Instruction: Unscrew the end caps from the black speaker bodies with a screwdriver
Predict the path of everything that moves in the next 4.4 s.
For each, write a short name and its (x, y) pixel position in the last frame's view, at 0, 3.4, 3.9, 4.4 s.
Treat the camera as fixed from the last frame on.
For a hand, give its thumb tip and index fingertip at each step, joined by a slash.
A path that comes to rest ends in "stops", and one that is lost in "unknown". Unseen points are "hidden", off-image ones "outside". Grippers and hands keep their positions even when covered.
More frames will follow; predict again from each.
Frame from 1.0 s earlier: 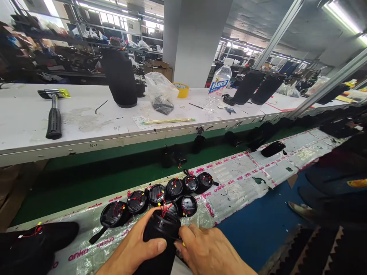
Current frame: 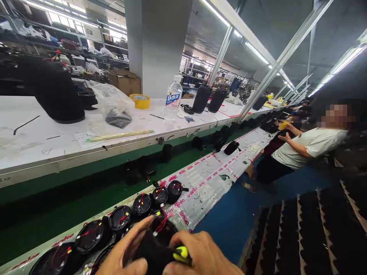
yellow and black screwdriver: (182, 254) hidden outside outside
black cylindrical speaker body: (154, 246) outside outside outside
left hand: (141, 254)/(149, 219) (91, 274)/(98, 233) outside/(92, 241) outside/(99, 245)

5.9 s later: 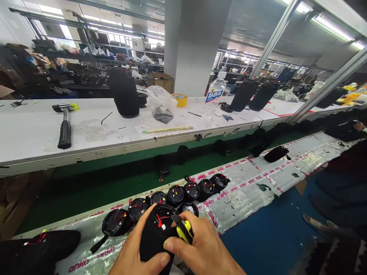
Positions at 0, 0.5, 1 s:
yellow and black screwdriver: (183, 228) (185, 243) (181, 251)
black cylindrical speaker body: (158, 238) (155, 251) (156, 253)
left hand: (162, 242)/(156, 206) (148, 237)/(161, 220) (156, 249)/(160, 212)
right hand: (170, 242)/(172, 232) (185, 249)/(180, 238) (184, 245)/(183, 248)

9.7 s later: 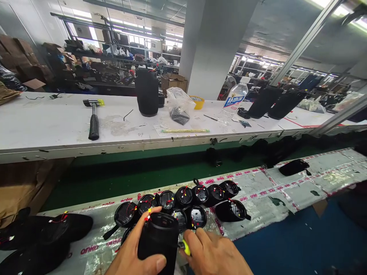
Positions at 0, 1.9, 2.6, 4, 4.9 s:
yellow and black screwdriver: (186, 247) (179, 252) (184, 242) (182, 249) (192, 242)
left hand: (165, 254)/(158, 208) (165, 252)/(161, 209) (160, 242)/(163, 205) (170, 248)/(165, 208) (161, 238)/(166, 207)
right hand: (186, 243)/(189, 245) (189, 247)/(187, 250) (185, 246)/(189, 243) (179, 247)/(187, 248) (196, 243)/(196, 244)

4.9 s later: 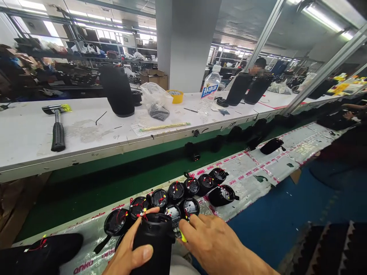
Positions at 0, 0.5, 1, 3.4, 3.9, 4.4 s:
yellow and black screwdriver: (182, 236) (184, 237) (185, 238) (164, 234) stops
black cylindrical speaker body: (153, 244) (159, 239) (163, 235) (142, 236) (140, 231) (140, 233)
right hand: (187, 236)/(186, 237) (183, 232)/(185, 231) (175, 240)/(184, 237) (162, 234)/(164, 231) unknown

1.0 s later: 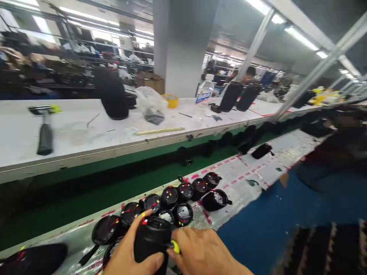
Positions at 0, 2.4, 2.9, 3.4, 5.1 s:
yellow and black screwdriver: (174, 246) (152, 243) (152, 244) (151, 244) (172, 233)
black cylindrical speaker body: (152, 244) (128, 246) (127, 241) (126, 244) hidden
left hand: (151, 250)/(147, 213) (135, 241)/(124, 211) (135, 233)/(121, 211) (133, 240)/(121, 212) unknown
right hand: (164, 249)/(173, 245) (150, 243)/(153, 240) unknown

